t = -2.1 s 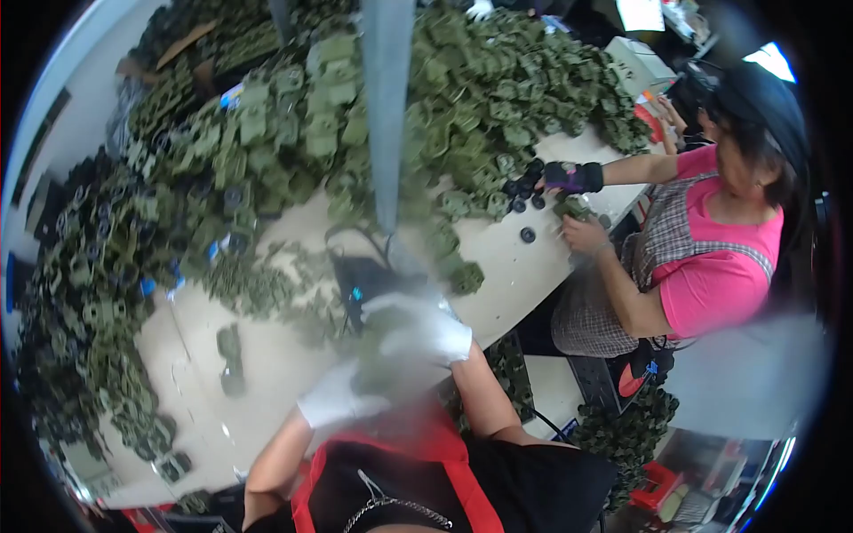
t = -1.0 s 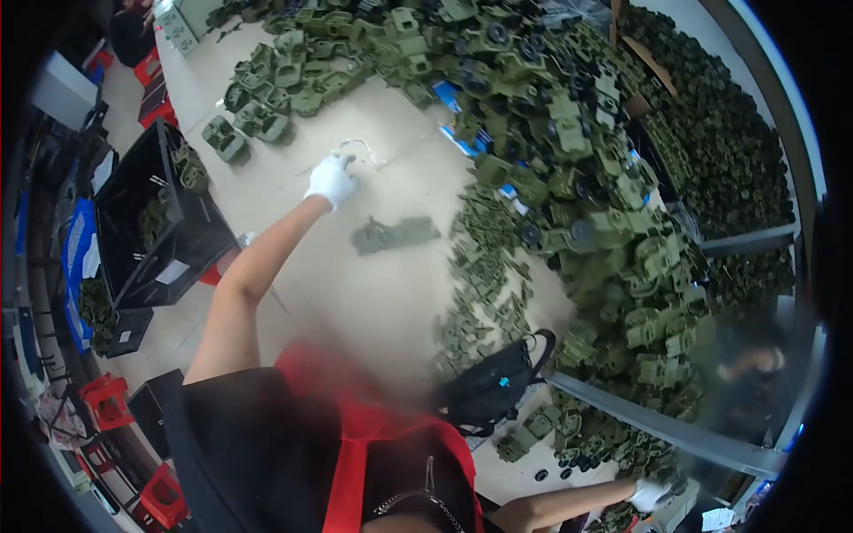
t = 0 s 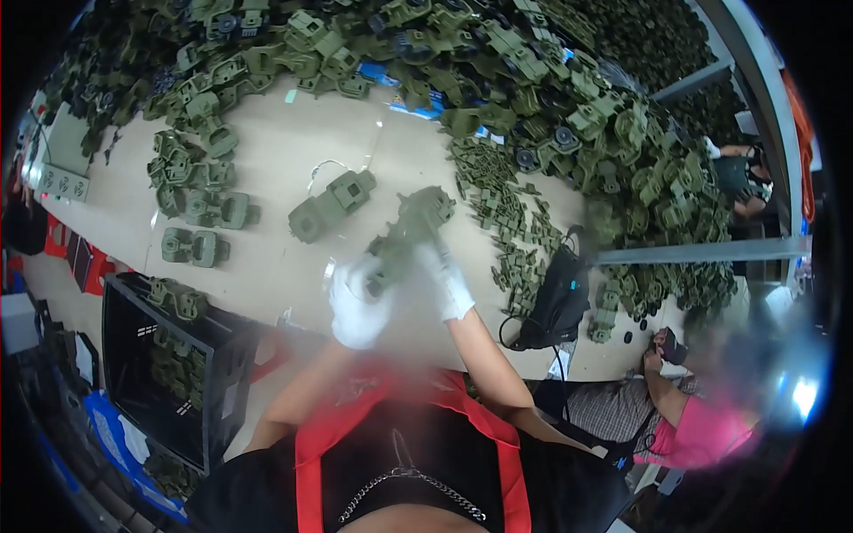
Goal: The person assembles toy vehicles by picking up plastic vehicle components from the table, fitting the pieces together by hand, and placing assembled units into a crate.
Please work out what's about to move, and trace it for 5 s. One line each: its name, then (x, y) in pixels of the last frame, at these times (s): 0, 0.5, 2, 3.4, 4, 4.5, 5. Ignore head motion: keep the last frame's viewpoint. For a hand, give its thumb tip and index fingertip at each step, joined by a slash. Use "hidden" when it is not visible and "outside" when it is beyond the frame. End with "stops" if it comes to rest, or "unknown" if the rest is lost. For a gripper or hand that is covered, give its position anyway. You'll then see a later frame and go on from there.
green toy jeep body: (395, 253) (402, 264) (387, 310) (357, 319) (356, 325) (371, 319) (356, 307)
left hand: (388, 285)/(376, 263) (399, 311)/(383, 241) (399, 315)/(392, 284) (359, 319)/(363, 304) (371, 347)/(373, 338) (378, 331)/(387, 321) (367, 315)/(366, 296)
right hand: (412, 249)/(422, 230) (403, 309)/(410, 272) (410, 289)/(419, 287) (400, 354)/(405, 341) (392, 361)/(395, 355) (402, 346)/(405, 328) (442, 276)/(457, 273)

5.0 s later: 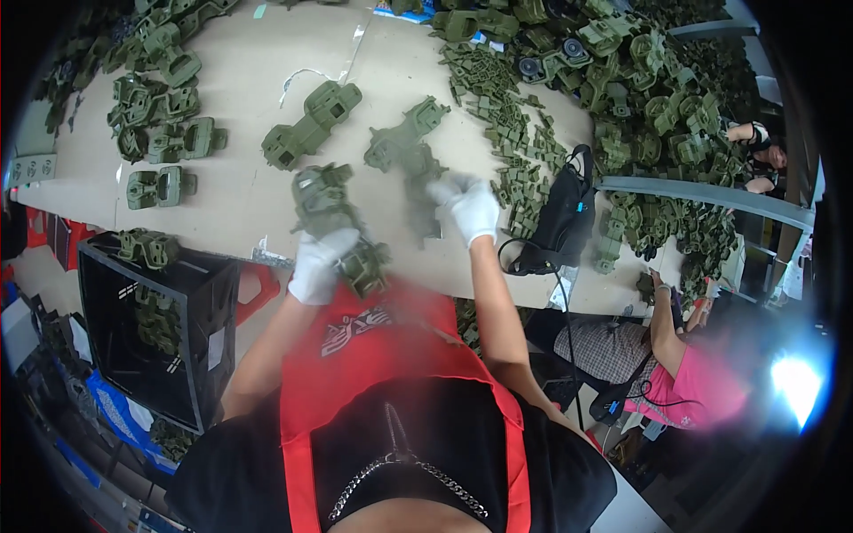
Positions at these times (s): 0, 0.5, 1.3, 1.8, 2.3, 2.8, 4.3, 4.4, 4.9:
green toy jeep body: (337, 227) (347, 230) (348, 212) (317, 198) (400, 272) (400, 275) (364, 288) (374, 287) (387, 281)
green toy chassis plate: (424, 189) (448, 196) (369, 212) (361, 234) hidden hidden hidden hidden hidden
left hand: (349, 235)/(348, 213) (350, 227)/(353, 207) (370, 235)/(367, 198) (339, 229)/(360, 176) (398, 316)/(393, 246) (409, 307)/(391, 257) (380, 312)/(365, 259) (381, 315)/(366, 260) (388, 311)/(379, 243)
right hand: (436, 189)/(452, 186) (432, 216)/(452, 202) (382, 222)/(381, 195) (373, 257)/(388, 195) (414, 308)/(402, 237) (411, 290)/(411, 231) (374, 308)/(365, 262) (385, 302)/(370, 261) (400, 326)/(402, 235)

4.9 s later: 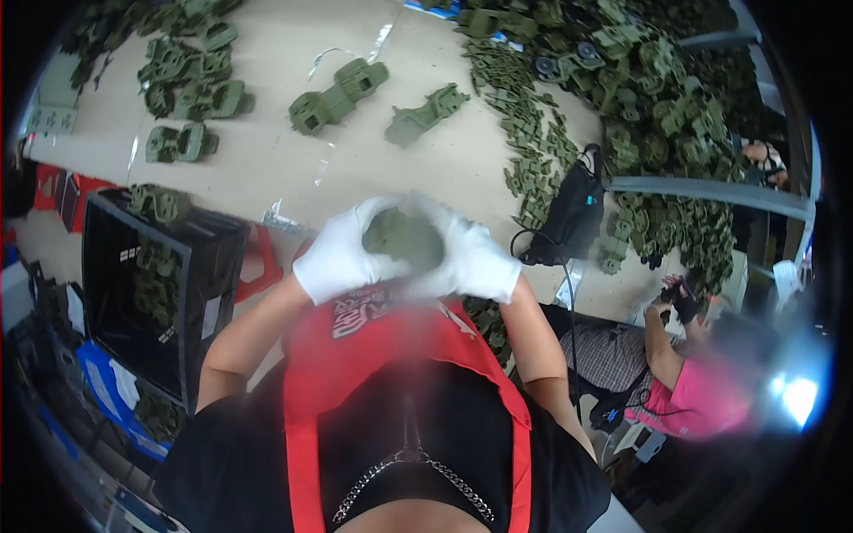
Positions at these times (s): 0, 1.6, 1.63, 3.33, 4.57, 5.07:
green toy jeep body: (337, 96) (337, 96) (337, 96) (337, 96) (407, 200) (395, 171)
left hand: (401, 269)/(398, 201) (486, 186)/(477, 161) (478, 186)/(467, 162) (438, 165)/(423, 147) (382, 184)/(411, 186) (420, 211)/(405, 162)
right hand: (411, 287)/(421, 198) (735, 232)/(728, 242) (734, 225)/(726, 232) (753, 290)/(747, 282) (480, 187)/(478, 132) (415, 212)/(408, 189)

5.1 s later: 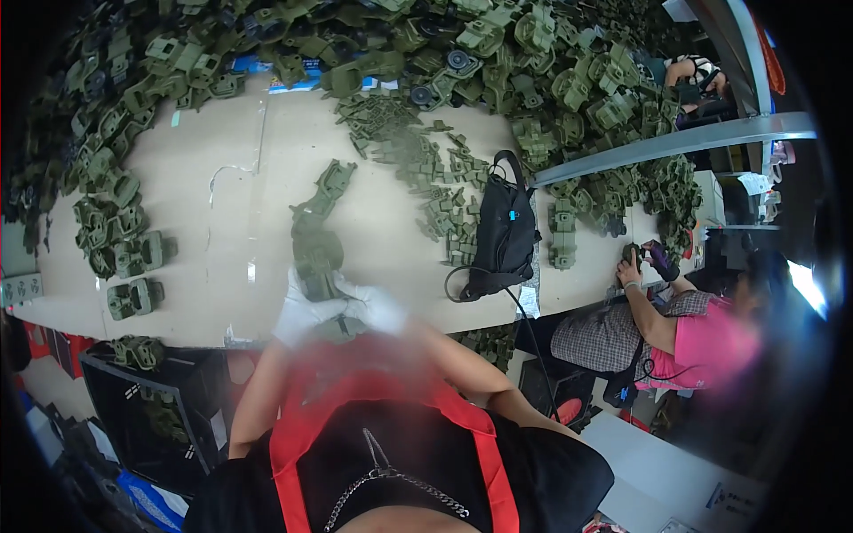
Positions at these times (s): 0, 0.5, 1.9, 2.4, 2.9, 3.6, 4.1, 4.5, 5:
green toy jeep body: (319, 260) (282, 284) (337, 274) (326, 302) (303, 287) (306, 316) (308, 300) (290, 284) (300, 284)
green toy chassis plate: hidden (366, 242) (366, 242) (366, 242) (366, 242) (366, 242) (366, 242) (384, 246) (376, 271)
left hand: (342, 302)/(314, 261) (262, 299)/(285, 271) (345, 268)/(330, 249) (333, 291)/(319, 266) (306, 283)/(310, 272) (323, 332)/(327, 321) (309, 300)/(310, 285) (263, 285)/(279, 265) (282, 292)/(288, 261)
right hand: (341, 302)/(329, 281) (382, 205)/(391, 195) (351, 248)/(360, 244) (344, 266)/(341, 262) (427, 171)/(429, 166) (343, 342)/(350, 335) (375, 289)/(372, 280) (366, 282)/(381, 271) (389, 249)/(387, 234)

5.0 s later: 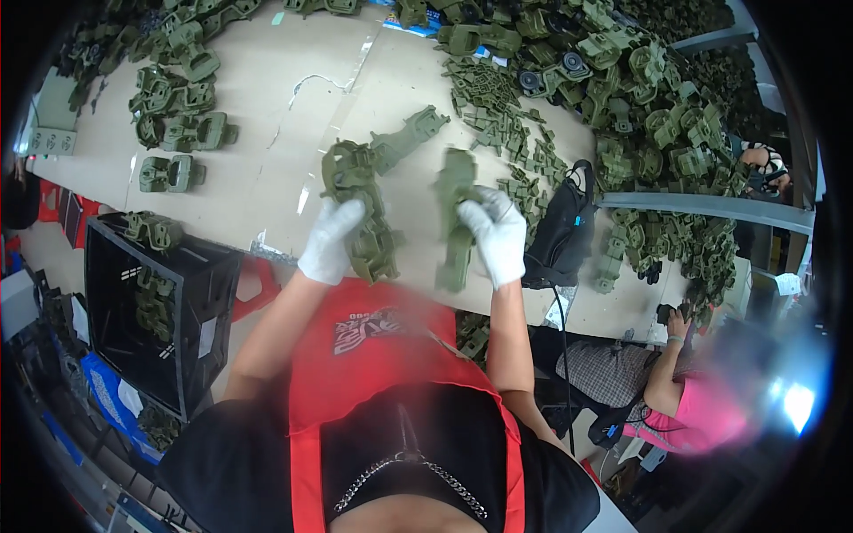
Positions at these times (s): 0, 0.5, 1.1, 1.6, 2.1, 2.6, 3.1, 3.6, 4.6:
green toy jeep body: (360, 211) (374, 205) (393, 215) (416, 296) (405, 281) (377, 285) (384, 293) (393, 274) hidden
green toy chassis plate: (456, 217) (398, 208) (411, 214) hidden hidden hidden hidden hidden hidden
left hand: (353, 202)/(365, 178) (402, 239)/(404, 184) (384, 292)/(391, 265) (410, 333)/(403, 277) (402, 299)/(392, 255) (387, 311)/(377, 263) (391, 322)/(386, 271) (397, 301)/(403, 242) (447, 208)/(426, 183)
right hand: (465, 206)/(467, 192) (399, 215)/(407, 185) (432, 240)/(445, 200) (433, 324)/(427, 265) (434, 272)/(434, 232) (380, 306)/(382, 261) (396, 307)/(394, 268) (392, 324)/(407, 254) (745, 206)/(746, 208)

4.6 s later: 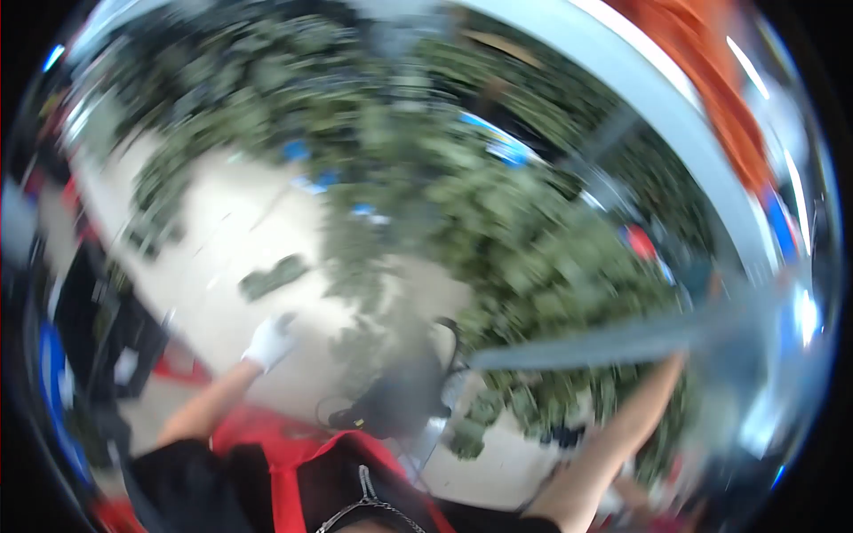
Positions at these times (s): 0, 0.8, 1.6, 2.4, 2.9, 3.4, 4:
green toy jeep body: hidden (172, 237) (184, 296) (170, 301) (189, 341) (197, 347) (213, 340)
green toy chassis plate: hidden hidden (261, 338) (302, 328) stops
left hand: (299, 337)/(291, 314) (190, 254)/(192, 251) (188, 325)/(224, 298) (218, 319)/(217, 288) (236, 366)/(243, 331) (228, 340)/(247, 339) (256, 372)/(246, 340)
right hand: (685, 329)/(690, 332) (255, 267)/(262, 252) (264, 361)/(274, 349) (276, 321)/(276, 291) (251, 344)/(262, 343) (248, 349)/(256, 352) (261, 343)/(271, 345)

